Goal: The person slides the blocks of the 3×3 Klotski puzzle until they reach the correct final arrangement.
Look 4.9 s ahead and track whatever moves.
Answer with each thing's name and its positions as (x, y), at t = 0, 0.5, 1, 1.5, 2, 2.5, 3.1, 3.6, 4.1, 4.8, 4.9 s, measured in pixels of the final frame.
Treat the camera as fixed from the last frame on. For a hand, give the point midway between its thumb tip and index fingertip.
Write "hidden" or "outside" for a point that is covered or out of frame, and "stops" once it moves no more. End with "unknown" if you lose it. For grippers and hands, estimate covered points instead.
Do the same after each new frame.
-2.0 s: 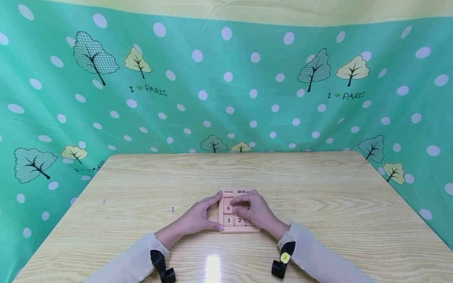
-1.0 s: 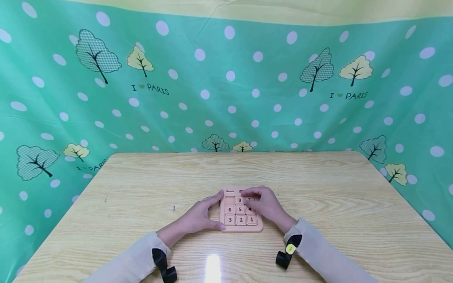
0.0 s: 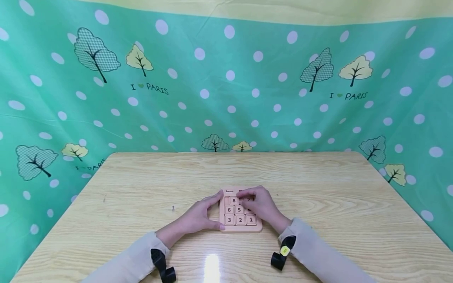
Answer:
wooden tile numbered 7: (249, 200) (249, 200) (249, 200) (249, 200) (249, 200) (249, 200) (244, 201) (239, 201) stops
right hand: (236, 200) (232, 201) (231, 201) (232, 201) (245, 199) (251, 200) (246, 202) (241, 202) (241, 201) (249, 210) (249, 211)

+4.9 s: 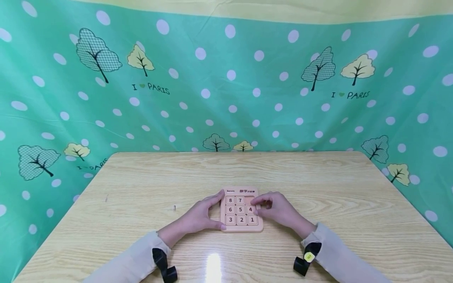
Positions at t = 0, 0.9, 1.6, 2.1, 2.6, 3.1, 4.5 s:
wooden tile numbered 4: (251, 209) (250, 202) stops
wooden tile numbered 1: (252, 219) (252, 219) (252, 219) (252, 219) (252, 219) (252, 221) (251, 210)
right hand: (251, 211) (249, 203) (249, 202) (249, 210) (250, 219) (251, 221) (246, 210)

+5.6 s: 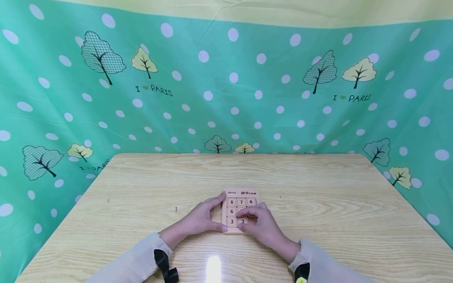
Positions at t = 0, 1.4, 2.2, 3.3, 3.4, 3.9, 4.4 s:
wooden tile numbered 2: (243, 222) (252, 222) (253, 222) hidden hidden hidden hidden
right hand: (234, 224) (244, 225) (244, 225) (226, 224) stops

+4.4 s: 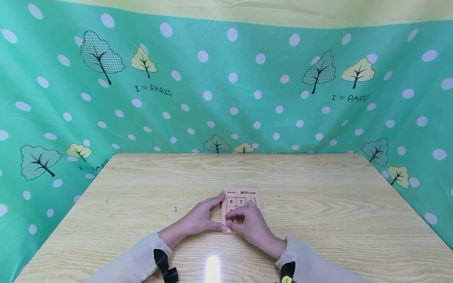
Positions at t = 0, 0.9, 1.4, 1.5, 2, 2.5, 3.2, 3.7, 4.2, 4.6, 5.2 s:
wooden tile numbered 6: (231, 211) (231, 211) (231, 211) (231, 211) (231, 211) (232, 212) (231, 218) (232, 222) stops
wooden tile numbered 3: (233, 221) (241, 221) stops
right hand: (224, 224) (235, 225) (234, 221) (234, 218) (232, 214) (232, 215) (232, 220) (234, 222) (233, 222) (232, 217) (238, 205)

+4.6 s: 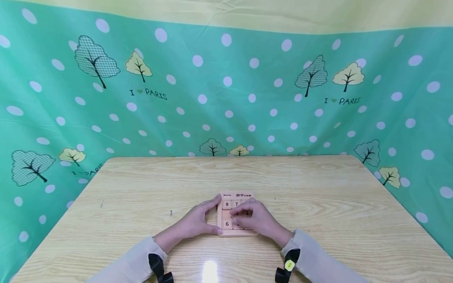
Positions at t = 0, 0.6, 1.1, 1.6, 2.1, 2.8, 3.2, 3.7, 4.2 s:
wooden tile numbered 8: (227, 204) (227, 204) (227, 204) (227, 205) (227, 209) (227, 214) stops
right hand: (228, 219) (233, 207) (229, 206) (227, 206) (227, 209) (228, 215) (233, 210) (239, 205) (236, 205)

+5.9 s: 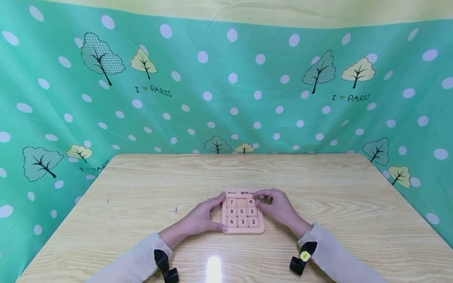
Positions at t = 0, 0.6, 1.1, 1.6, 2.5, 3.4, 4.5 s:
wooden tile numbered 4: (251, 202) (251, 202) (247, 202) (241, 202) stops
wooden tile numbered 1: (252, 211) (252, 211) (252, 211) (252, 211) (252, 211) (251, 207) (250, 202)
right hand: (252, 202) (253, 204) (250, 204) (243, 204) (251, 213) (249, 208) (247, 211)

